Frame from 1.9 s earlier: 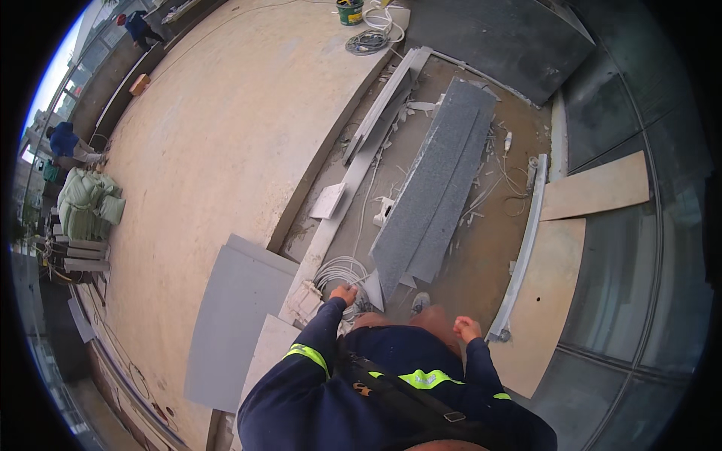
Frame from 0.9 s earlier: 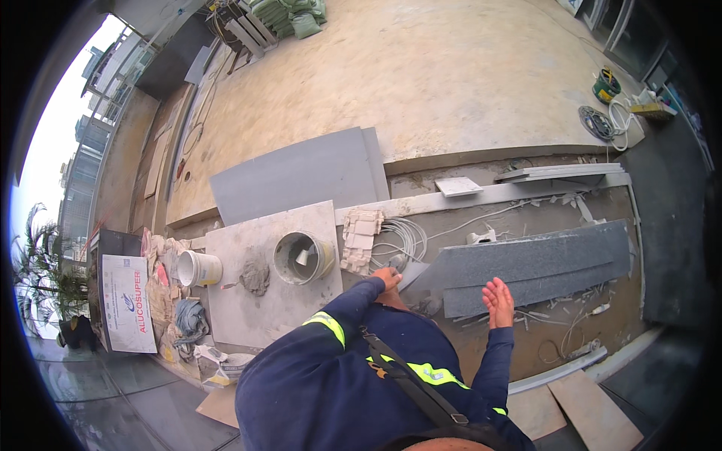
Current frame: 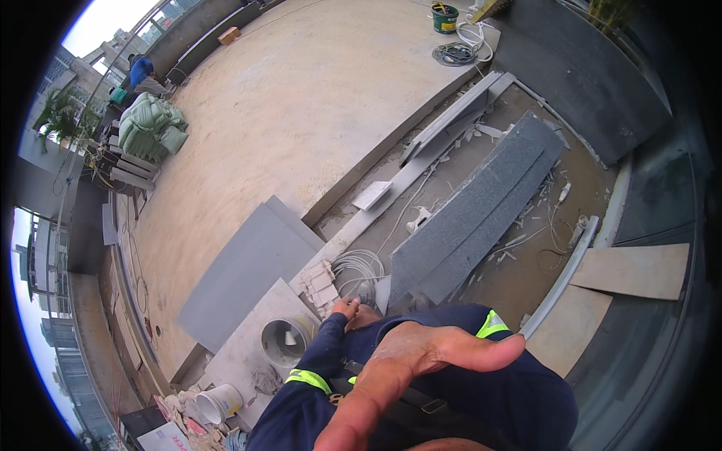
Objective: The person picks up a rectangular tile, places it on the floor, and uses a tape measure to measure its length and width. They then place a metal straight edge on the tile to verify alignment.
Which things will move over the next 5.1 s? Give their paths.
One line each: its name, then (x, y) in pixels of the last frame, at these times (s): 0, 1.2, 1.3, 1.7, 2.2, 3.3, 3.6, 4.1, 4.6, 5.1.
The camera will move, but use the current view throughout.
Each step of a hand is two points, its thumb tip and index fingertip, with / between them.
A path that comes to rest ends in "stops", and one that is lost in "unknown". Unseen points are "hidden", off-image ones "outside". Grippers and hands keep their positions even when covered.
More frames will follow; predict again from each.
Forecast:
narrow grey stone tile with angled ends: (468, 214) (468, 214) (468, 214) (468, 214) (468, 214) (468, 214) (451, 217) (441, 217) (438, 216) (473, 203)
left hand: (358, 299)/(356, 304) (364, 302)/(367, 309) (361, 303)/(362, 308) (364, 309)/(361, 310) (361, 314)/(359, 315) (393, 284)/(382, 285) (394, 283)/(382, 286) (397, 279)/(390, 283) (398, 280)/(390, 283) (398, 283)/(392, 289)
right hand: (506, 341)/outside (498, 344)/(320, 351) (431, 296)/(375, 278) (451, 304)/(456, 299) (450, 300)/(452, 301) (444, 335)/(444, 338) (444, 347)/(442, 350) (449, 340)/(447, 341) (451, 305)/(452, 307) (437, 284)/(434, 290)

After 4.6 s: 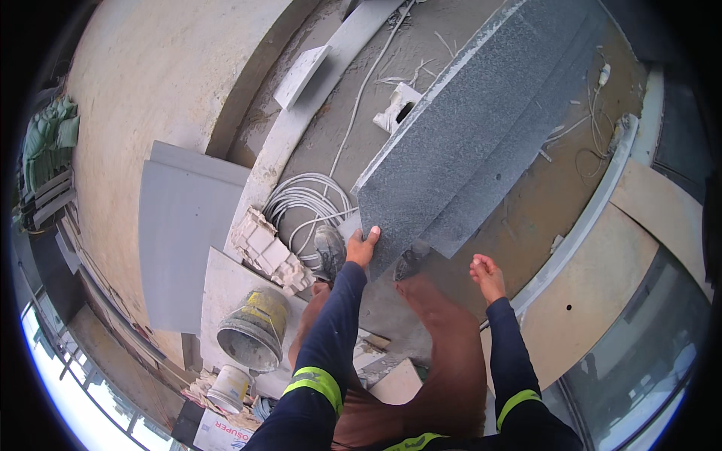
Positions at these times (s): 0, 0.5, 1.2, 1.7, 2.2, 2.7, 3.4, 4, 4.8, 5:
narrow grey stone tile with angled ends: (460, 122) (621, 149) (596, 133) (591, 84) (581, 118) (503, 337) (318, 410) (268, 394) (284, 350) (287, 344)
left hand: (376, 227)/(364, 228) (381, 265)/(370, 263) (391, 257)/(361, 255) (351, 293)/(347, 298) (396, 319)/(398, 331) (381, 418)/(387, 417) outside outside (303, 424)/(314, 421) (306, 413)/(318, 409)
right hand: (473, 259)/(472, 257) (458, 262)/(448, 254) (531, 292)/(519, 295) (569, 70)/(550, 87) (566, 92)/(554, 99) (575, 182)/(557, 182) (339, 308)/(334, 306) (265, 326)/(270, 322) (269, 320)/(285, 314) (280, 334)/(291, 330)

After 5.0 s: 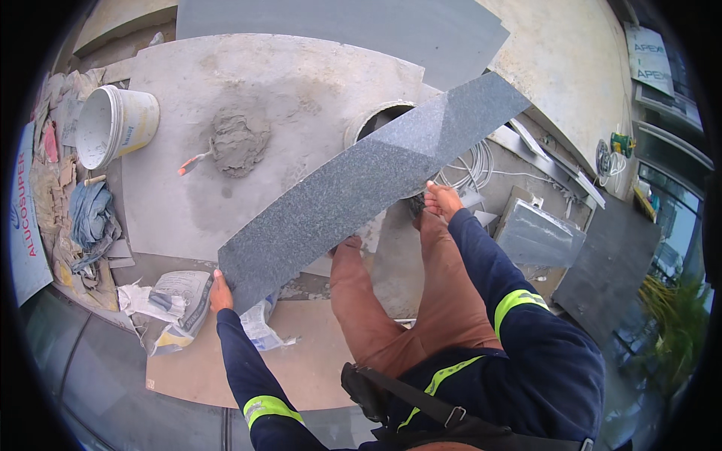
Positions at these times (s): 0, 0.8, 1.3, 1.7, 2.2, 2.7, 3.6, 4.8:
narrow grey stone tile with angled ends: (361, 183) (378, 165) (495, 95) stops
left hand: (217, 269)/(218, 275) (234, 257)/(228, 253) (360, 279)/(347, 271) (435, 277)/(417, 263) (488, 253)/(478, 238) (507, 234)/(493, 221) (509, 240)/(509, 215) (523, 236)/(525, 214)
right hand: (428, 182)/(427, 190) (416, 289)/(424, 266) (416, 317)/(411, 309) (474, 317)/(466, 308) (455, 321)/(448, 316) (487, 308)/(479, 305) (488, 244)/(474, 232) (475, 261)/(463, 262)

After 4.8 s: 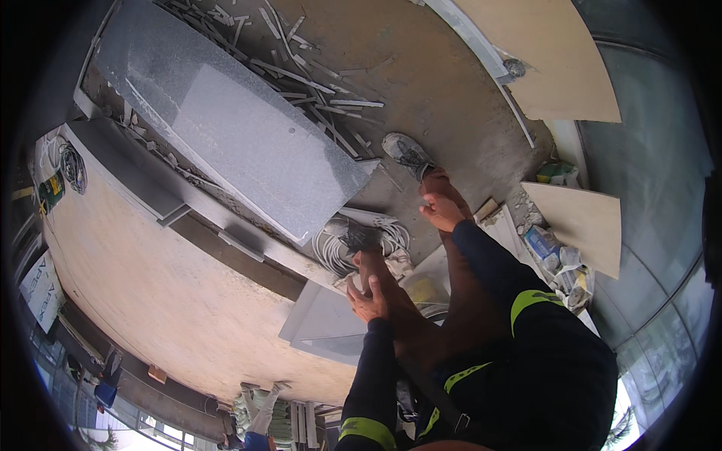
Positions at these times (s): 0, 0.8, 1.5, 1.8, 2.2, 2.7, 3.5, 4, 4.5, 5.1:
right hand: (421, 209)/(426, 196) (452, 205)/(457, 174) (475, 193)/(475, 182) (499, 171)/(500, 169) (524, 105)/(522, 105) outside outside outside unknown

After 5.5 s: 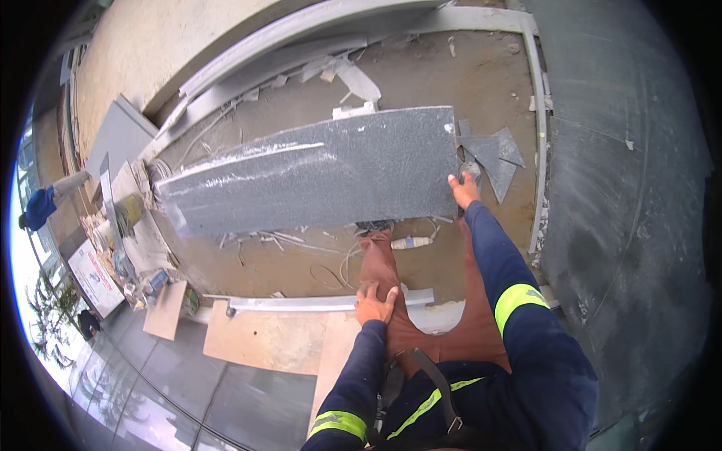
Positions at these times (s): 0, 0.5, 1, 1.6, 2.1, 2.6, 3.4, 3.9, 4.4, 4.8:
wide rectangular grey stone tile: (322, 175) (321, 180) (318, 179) (235, 162) stops
left hand: (399, 289)/(375, 278) (401, 282)/(383, 281) (401, 283)/(384, 281) (372, 286)/(357, 262) (365, 321)/(351, 297) (422, 339)/(411, 329) (326, 312)/(323, 301) (324, 337)/(331, 331) (312, 339)/(320, 331) (284, 339)/(290, 335)
right hand: (449, 176)/(465, 173) (449, 146)/(457, 155) (438, 143)/(456, 149) (483, 242)/(486, 248) (333, 222)/(344, 194) (459, 223)/(459, 203) (358, 239)/(363, 228) (264, 252)/(270, 244) (233, 290)/(256, 275) (228, 295)/(248, 278)

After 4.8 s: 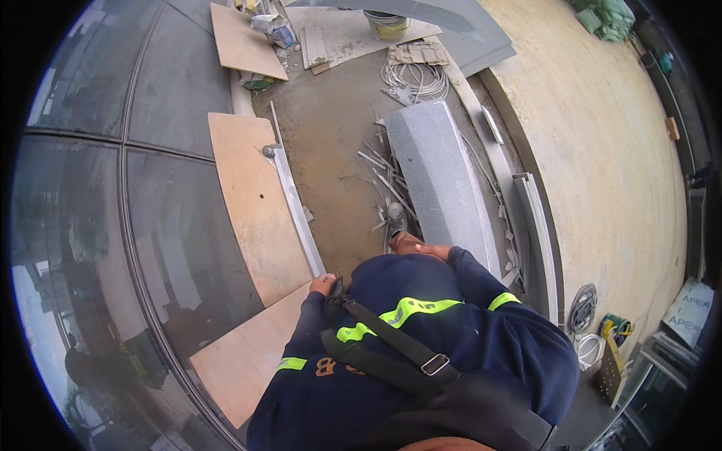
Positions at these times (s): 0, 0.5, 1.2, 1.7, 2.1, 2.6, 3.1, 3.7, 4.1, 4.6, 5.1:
dusty tape measure: (270, 151) (270, 151) (270, 151) (270, 151) (270, 151) (270, 148) (264, 144) (272, 153) (293, 109) (291, 91) (341, 33)
metal try square: hidden hidden (272, 160) (272, 160) (272, 160) (272, 160) (266, 157) (275, 157) (315, 121) (291, 124) (224, 44)
left hand: (335, 276)/(330, 275) (310, 220)/(313, 224) (273, 157)/(275, 162) (274, 155)/(275, 160) (292, 162)/(286, 167) (291, 162)/(283, 167) (293, 162)/(286, 166) (286, 160)/(281, 164) (279, 135)/(278, 137) (286, 110)/(291, 112) (216, 46)/(235, 43)
right hand: (416, 248)/(417, 255) (396, 181)/(402, 182) (363, 144)/(372, 149) (349, 142)/(357, 144) (319, 120)/(322, 120) (270, 153)/(272, 151) (262, 153)/(263, 150) (271, 159)/(275, 150) (295, 105)/(303, 107) (299, 88)/(307, 90) (362, 31)/(359, 25)

